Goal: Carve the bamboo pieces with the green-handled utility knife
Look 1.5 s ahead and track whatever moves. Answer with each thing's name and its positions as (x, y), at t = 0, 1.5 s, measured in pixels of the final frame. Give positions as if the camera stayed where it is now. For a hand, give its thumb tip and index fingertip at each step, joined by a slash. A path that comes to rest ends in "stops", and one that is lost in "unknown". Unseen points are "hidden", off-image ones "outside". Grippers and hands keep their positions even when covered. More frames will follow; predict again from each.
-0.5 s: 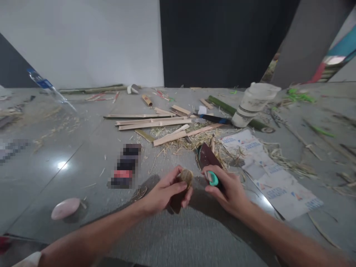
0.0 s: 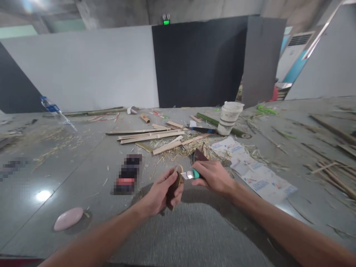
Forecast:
short flat bamboo piece: (176, 187) (176, 196)
left hand: (178, 172)/(183, 182) (182, 179)/(182, 198)

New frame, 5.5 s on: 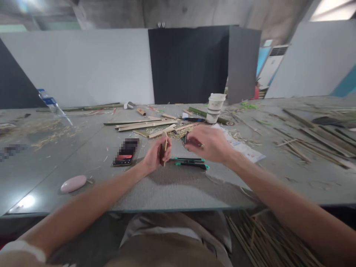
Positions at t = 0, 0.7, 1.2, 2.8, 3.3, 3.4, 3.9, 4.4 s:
green-handled utility knife: (190, 162) (188, 152) (189, 149) (184, 109) (186, 102) (187, 101) (197, 106) (195, 144)
short flat bamboo piece: (165, 151) (162, 144) (164, 145) (172, 115) (170, 108) (171, 115) (173, 141) (167, 147)
left hand: (167, 137)/(173, 139) (167, 133)/(170, 134) (168, 133)/(171, 133) (180, 111)/(177, 111) (177, 106)/(174, 107) unknown
right hand: (185, 151)/(184, 140) (185, 156)/(187, 148) (186, 152)/(187, 144) (177, 111)/(181, 111) (179, 105)/(184, 105) (180, 103)/(185, 103) (186, 111)/(190, 110) (187, 149)/(189, 143)

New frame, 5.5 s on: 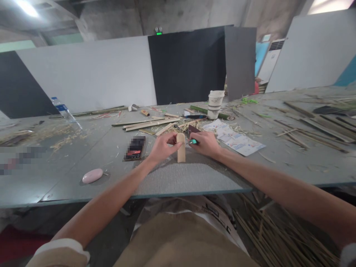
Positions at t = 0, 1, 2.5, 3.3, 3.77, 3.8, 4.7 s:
green-handled utility knife: (194, 142) (193, 143) (192, 137) (187, 139) stops
short flat bamboo piece: (181, 148) (181, 147) (175, 137) (171, 140) stops

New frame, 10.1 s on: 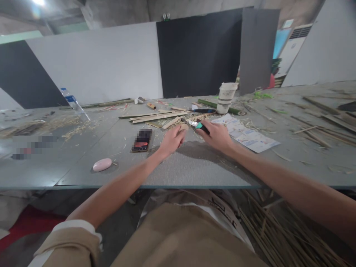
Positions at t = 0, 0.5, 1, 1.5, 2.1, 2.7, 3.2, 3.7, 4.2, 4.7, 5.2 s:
green-handled utility knife: (200, 126) (200, 130) (200, 132) (199, 136) stops
short flat bamboo piece: (182, 131) (179, 133) (182, 139) (185, 140) stops
left hand: (190, 132)/(188, 131) (184, 124)/(183, 122) (187, 127)/(186, 126) (189, 129)/(189, 129) (189, 130)/(190, 130) (188, 128)/(190, 128) (187, 127)/(190, 128) (188, 129)/(190, 129) stops
right hand: (195, 134)/(199, 128) (194, 134)/(196, 128) (196, 138)/(198, 133) (195, 142)/(198, 137) (195, 142)/(198, 137) stops

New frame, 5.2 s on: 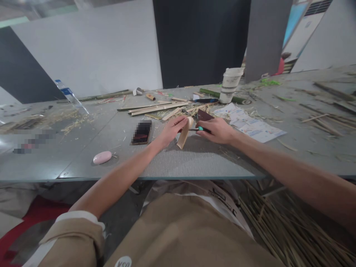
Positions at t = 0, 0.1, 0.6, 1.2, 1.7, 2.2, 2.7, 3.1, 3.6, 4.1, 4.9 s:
left hand: (189, 120)/(191, 122) (189, 121)/(191, 122) (189, 120)/(190, 123) (190, 120)/(191, 124) (192, 121)/(191, 126) (192, 121)/(192, 126) (193, 121)/(191, 127) (195, 122)/(191, 131) stops

